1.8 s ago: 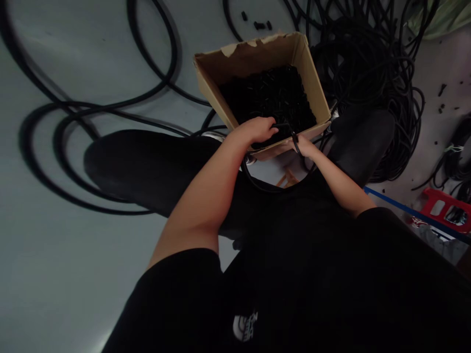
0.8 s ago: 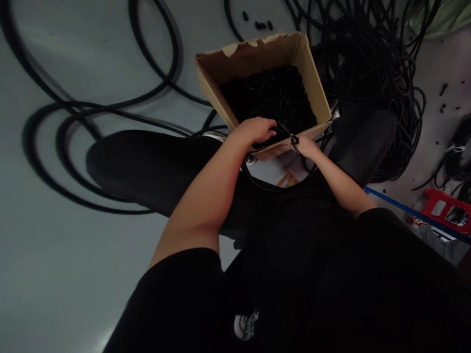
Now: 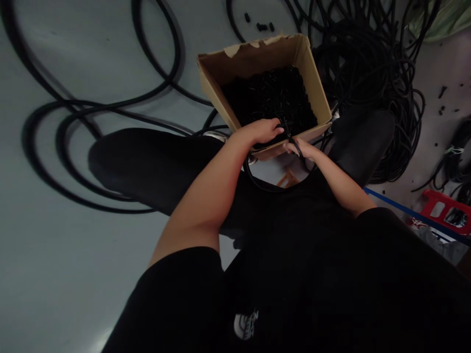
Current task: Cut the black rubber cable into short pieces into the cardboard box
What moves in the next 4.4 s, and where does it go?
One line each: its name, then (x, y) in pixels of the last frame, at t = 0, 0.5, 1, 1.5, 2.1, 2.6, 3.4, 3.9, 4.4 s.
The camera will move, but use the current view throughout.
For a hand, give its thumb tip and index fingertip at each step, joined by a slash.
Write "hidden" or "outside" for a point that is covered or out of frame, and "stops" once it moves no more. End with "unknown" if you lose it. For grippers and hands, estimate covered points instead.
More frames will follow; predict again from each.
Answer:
right hand: (281, 149)/(289, 150) (278, 149)/(288, 149) (271, 145)/(286, 146) (270, 141)/(285, 139) (276, 141)/(288, 142) (276, 137)/(291, 138) (281, 141)/(292, 140) (277, 139)/(286, 135) (273, 139)/(289, 137)

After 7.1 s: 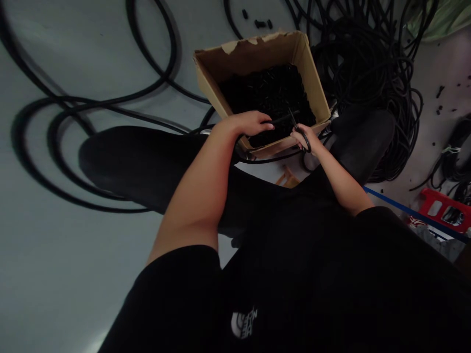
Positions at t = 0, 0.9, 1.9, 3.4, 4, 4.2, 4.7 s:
black-handled scissors: (298, 128) (293, 139) (292, 135) (288, 139) (287, 141) (288, 139) (294, 135)
left hand: (275, 128)/(275, 127) (273, 123)/(265, 119) (285, 132)/(280, 132) (282, 138)/(277, 139) (284, 143)/(279, 145) (284, 138)/(279, 136) (280, 130)/(279, 122)
right hand: (282, 131)/(293, 134) (280, 145)/(287, 144) (274, 136)/(280, 133) (281, 145)/(282, 140) (278, 145)/(282, 143) (278, 141)/(285, 141) (278, 137)/(289, 139)

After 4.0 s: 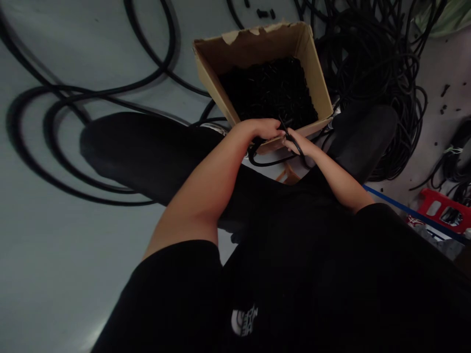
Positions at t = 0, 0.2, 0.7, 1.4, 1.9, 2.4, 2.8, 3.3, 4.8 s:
long black rubber cable: (252, 161) (256, 160) (254, 151) (259, 155) stops
left hand: (285, 138)/(280, 140) (286, 133)/(281, 131) (282, 126)/(281, 117) (283, 129)/(283, 127) (285, 131)/(285, 132) (279, 128)/(280, 123) (280, 133)/(277, 132) (281, 126)/(279, 127) (281, 130)/(278, 131)

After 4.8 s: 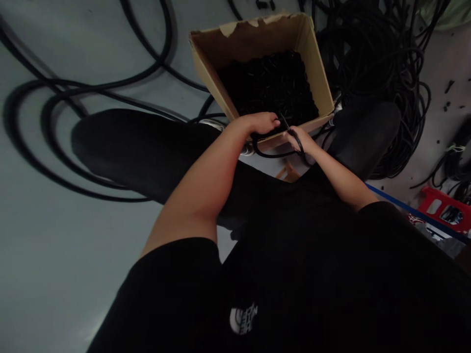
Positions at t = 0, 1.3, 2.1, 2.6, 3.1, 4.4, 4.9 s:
black-handled scissors: (291, 132) (309, 112) (309, 123) (301, 124) (298, 121) (292, 130) (286, 138)
long black rubber cable: (258, 153) (268, 147) (263, 159) (265, 157) (263, 156) (255, 160) (257, 163)
left hand: (281, 127)/(277, 128) (291, 131)/(280, 131) (279, 126)/(268, 136) (275, 124)/(267, 134) (274, 123)/(267, 134) (267, 125)/(266, 135) (269, 131)/(263, 137)
right hand: (278, 132)/(286, 137) (290, 105)/(295, 109) (294, 131)/(295, 121) (289, 131)/(287, 119) (290, 130)/(288, 123) (285, 132)/(289, 135) (279, 140)/(281, 141)

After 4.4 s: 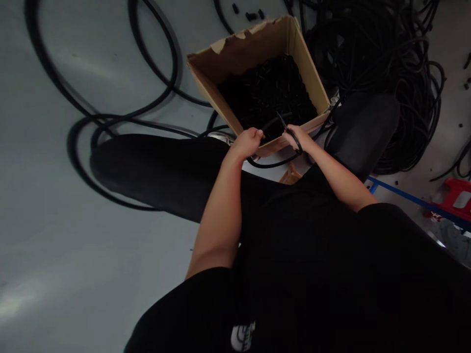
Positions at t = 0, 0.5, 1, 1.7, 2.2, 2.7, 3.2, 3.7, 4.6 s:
black-handled scissors: (288, 131) (284, 139) (281, 137) (286, 134) (285, 134) (285, 134) (285, 135) (281, 138) (281, 138)
long black rubber cable: (255, 165) (260, 167) (260, 164) (263, 160) stops
left hand: (263, 129)/(264, 139) (268, 135)/(263, 142) (263, 132)/(263, 137) (265, 133)/(270, 136) (267, 133)/(270, 135) (266, 133)/(268, 134) (264, 132)/(266, 132) (268, 130)/(270, 132) (270, 133)/(273, 135)
right hand: (282, 134)/(285, 136) (278, 142)/(279, 144) (277, 140)/(278, 138) (279, 140)/(277, 135) (276, 137)/(278, 135) (274, 137)/(282, 139) (272, 138)/(283, 139) (276, 144)/(275, 138) (277, 146)/(276, 138)

